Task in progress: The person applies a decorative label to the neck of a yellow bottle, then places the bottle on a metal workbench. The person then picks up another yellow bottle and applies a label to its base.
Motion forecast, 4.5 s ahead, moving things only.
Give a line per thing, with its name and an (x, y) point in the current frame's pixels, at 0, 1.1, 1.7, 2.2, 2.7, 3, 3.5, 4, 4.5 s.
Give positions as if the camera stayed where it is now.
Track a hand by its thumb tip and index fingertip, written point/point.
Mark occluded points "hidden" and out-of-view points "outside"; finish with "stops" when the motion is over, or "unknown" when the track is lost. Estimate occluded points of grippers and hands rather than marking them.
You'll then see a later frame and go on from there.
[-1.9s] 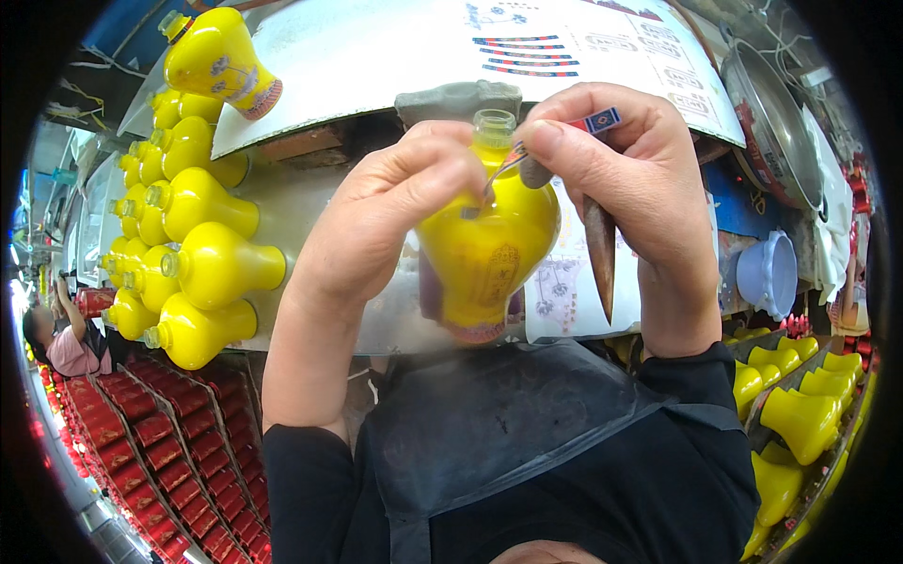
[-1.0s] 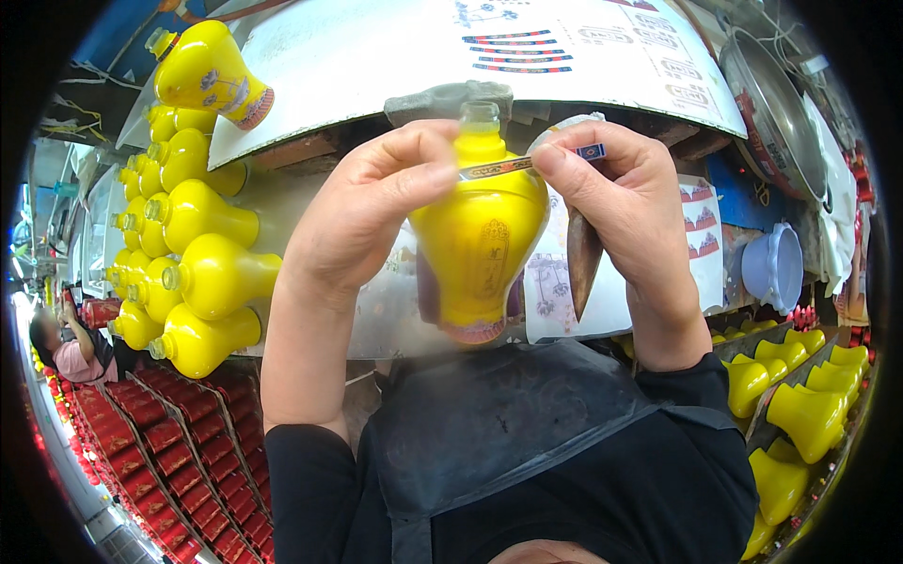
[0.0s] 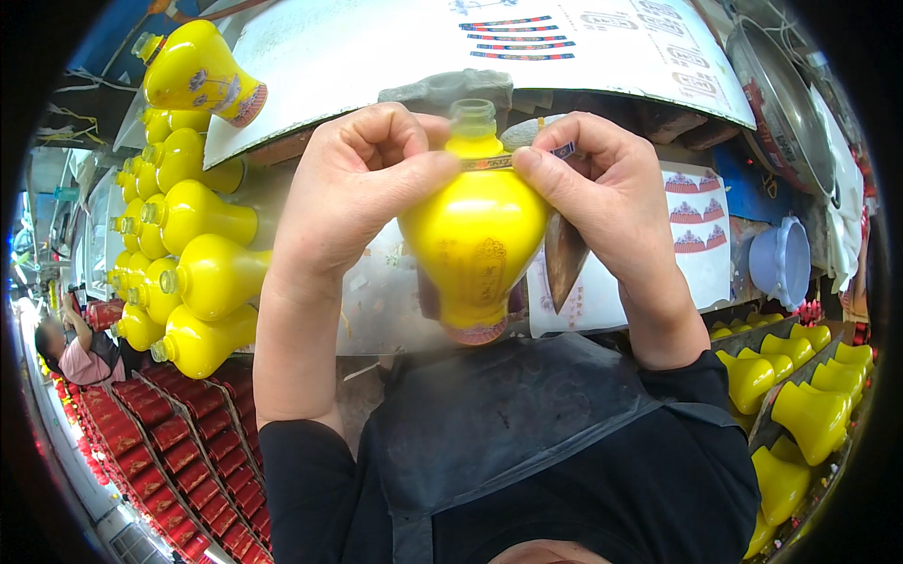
narrow patterned label strip: (488, 164) (481, 147) (483, 158) (488, 156) (488, 164) (488, 164) (491, 173) (497, 188) (484, 183)
brown pointed scraper: (563, 254) (566, 214) (566, 228) (578, 225) (573, 251) (575, 251) (586, 244) (597, 249) (585, 241)
left hand: (453, 161)/(423, 169) (448, 144)/(432, 146) (459, 150)/(444, 153) (459, 152)/(444, 156) (458, 158)/(445, 153) (456, 163)/(442, 154) (463, 169)/(445, 163) (467, 182)/(458, 157) (459, 176)/(457, 152)
right hand: (515, 158)/(522, 159) (519, 113)/(507, 128) (495, 134)/(500, 133) (559, 120)/(520, 149) (517, 164)/(527, 165) (516, 164)/(530, 167) (519, 167)/(530, 167) (531, 175)/(517, 147) (503, 181)/(501, 144)

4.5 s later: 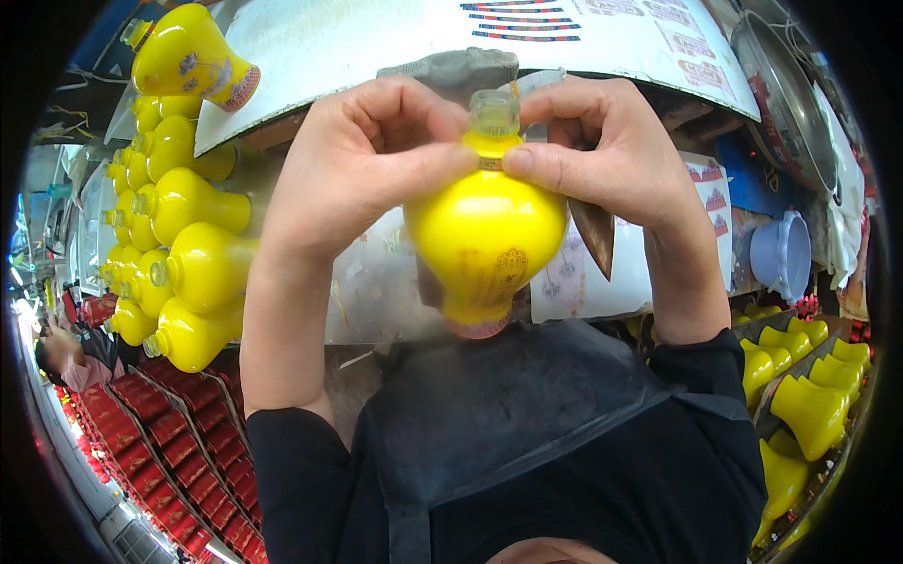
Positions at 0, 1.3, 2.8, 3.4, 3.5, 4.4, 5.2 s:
yellow vase-shaped bottle: (485, 226) (483, 235) (492, 252) (492, 251) (489, 251) (438, 338) (331, 322)
narrow patterned label strip: (490, 165) (484, 173) (509, 202) (492, 210) (488, 209) (435, 324) (333, 321)
brown pointed scraper: (594, 227) (596, 240) (602, 259) (593, 279) (592, 278) (568, 364) (432, 365)
left hand: (464, 157)/(461, 132) (433, 169)/(437, 155) (457, 202)/(472, 178) (455, 216)/(493, 167) (451, 217)/(496, 167) (415, 310)/(369, 269) (314, 323)/(294, 303)
right hand: (510, 163)/(506, 126) (513, 178)/(514, 140) (535, 213)/(523, 159) (521, 223)/(528, 134) (516, 226)/(524, 131) (485, 287)/(437, 198) (367, 326)/(360, 288)

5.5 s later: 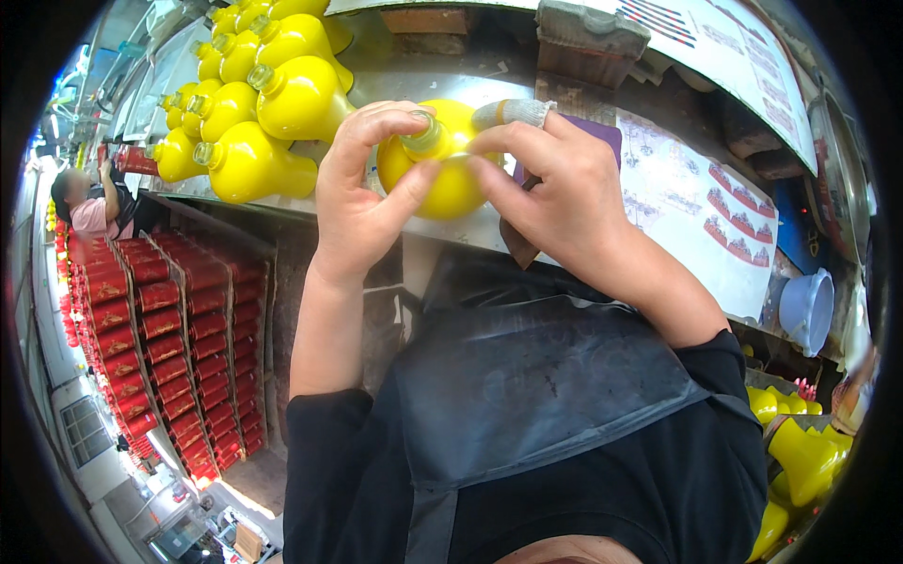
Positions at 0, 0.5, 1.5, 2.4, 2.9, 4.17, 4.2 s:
brown pointed scraper: (521, 237) (532, 225) (531, 214) (522, 220) (529, 225) (511, 233) (510, 233)
left hand: (430, 165)/(420, 127) (431, 169)/(415, 130) (435, 153)/(414, 136) (408, 156)/(424, 129) (432, 151)/(415, 122) (424, 169)/(416, 154) (426, 169)/(417, 154)
right hand: (479, 165)/(486, 149) (480, 142)/(480, 124) (483, 134)/(472, 117) (457, 152)/(450, 125) (476, 159)/(460, 120) (461, 160)/(448, 110) (461, 160)/(449, 109)

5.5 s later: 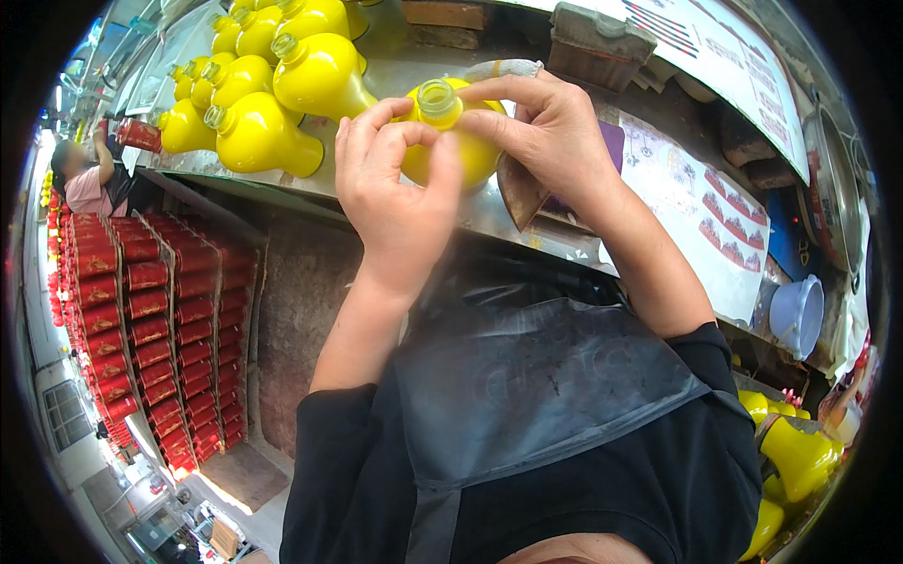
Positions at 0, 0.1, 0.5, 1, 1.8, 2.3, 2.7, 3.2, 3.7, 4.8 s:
yellow vase-shaped bottle: (451, 135) (451, 135) (451, 135) (448, 135) (447, 135) (446, 135) (448, 132) (456, 111) (466, 109) (470, 109)
narrow patterned label strip: (446, 131) (445, 131) (445, 132) (448, 132) (448, 133) (449, 132) (452, 130) (455, 107) (464, 110) (471, 109)
left hand: (447, 140)/(432, 141) (445, 140)/(432, 142) (437, 138)/(427, 137) (433, 138)/(418, 136) (432, 132)/(416, 84) (433, 133)/(421, 70) (439, 114)/(451, 77) (438, 94)/(429, 75) (453, 117)/(446, 80) (463, 115)/(454, 82)
right hand: (465, 123)/(467, 96) (463, 124)/(465, 95) (465, 124)/(465, 93) (466, 126)/(469, 99) (468, 128)/(471, 100) (466, 125)/(469, 95) (472, 124)/(470, 95) (459, 133)/(483, 95) (484, 113)/(495, 96) (499, 107)/(507, 100)

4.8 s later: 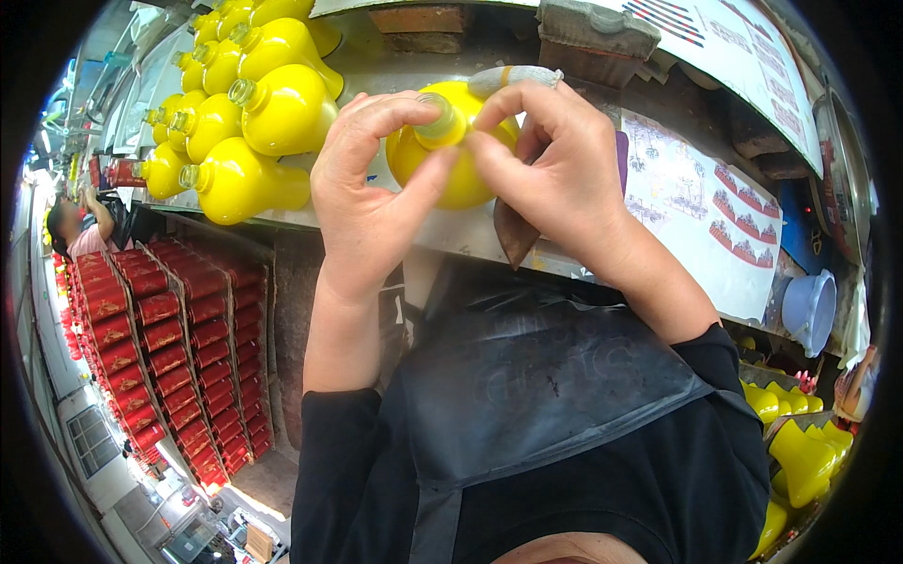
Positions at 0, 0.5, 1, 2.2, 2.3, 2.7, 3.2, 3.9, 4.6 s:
yellow vase-shaped bottle: (450, 145) (422, 151) (396, 144) (396, 148) (398, 149) (417, 150) (455, 150) stops
narrow patterned label strip: (451, 145) (413, 147) (387, 128) (388, 136) (390, 138) (416, 139) (463, 143) (458, 151) (464, 147)
brown pointed scraper: (515, 227) (515, 191) (491, 184) (487, 197) (487, 202) (507, 207) (535, 203) (545, 198) (551, 197)
left hand: (444, 151)/(428, 118) (405, 161)/(378, 121) (382, 147)/(344, 108) (382, 150)/(341, 119) (380, 153)/(342, 119) (405, 152)/(378, 121) (444, 153)/(438, 118) (444, 155)/(446, 113) (442, 151)/(451, 112)
right hand: (483, 139)/(492, 128) (439, 124)/(441, 97) (416, 111)/(412, 96) (419, 122)/(416, 105) (423, 130)/(420, 111) (451, 134)/(448, 118) (486, 122)/(483, 110) (475, 138)/(480, 107) (495, 130)/(491, 107)

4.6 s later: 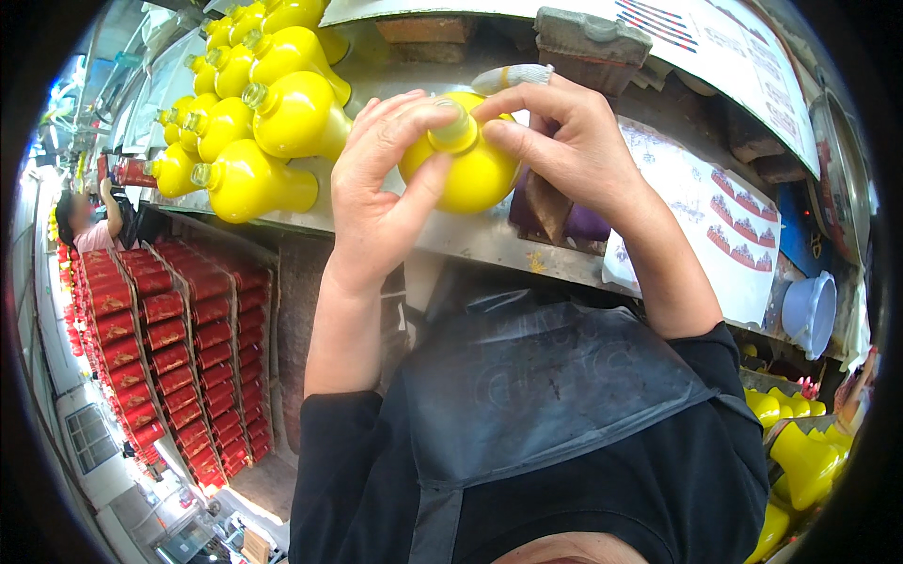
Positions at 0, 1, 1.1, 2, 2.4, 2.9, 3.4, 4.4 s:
yellow vase-shaped bottle: (460, 152) (456, 151) (452, 153) (452, 168) (451, 168) (454, 165) (442, 171) (438, 177)
narrow patterned label strip: (464, 151) (461, 141) (461, 142) (459, 154) (459, 159) hidden hidden (443, 169)
brown pointed scraper: (547, 199) (540, 259) (539, 260) (544, 264) (539, 264) (531, 279) (521, 294) (545, 207)
left hand: (443, 155)/(451, 118) (450, 136)/(430, 122) (453, 135)/(432, 123) (452, 149)/(430, 140) (445, 153)/(431, 139) (447, 150)/(427, 141) (435, 152)/(415, 138) (427, 163)/(418, 148)
right hand: (493, 135)/(490, 113) (517, 168)/(496, 113) (514, 165)/(492, 106) (490, 162)/(465, 105) (497, 171)/(471, 115) (482, 245)/(452, 225) (499, 208)/(475, 179) (469, 137)/(428, 98)

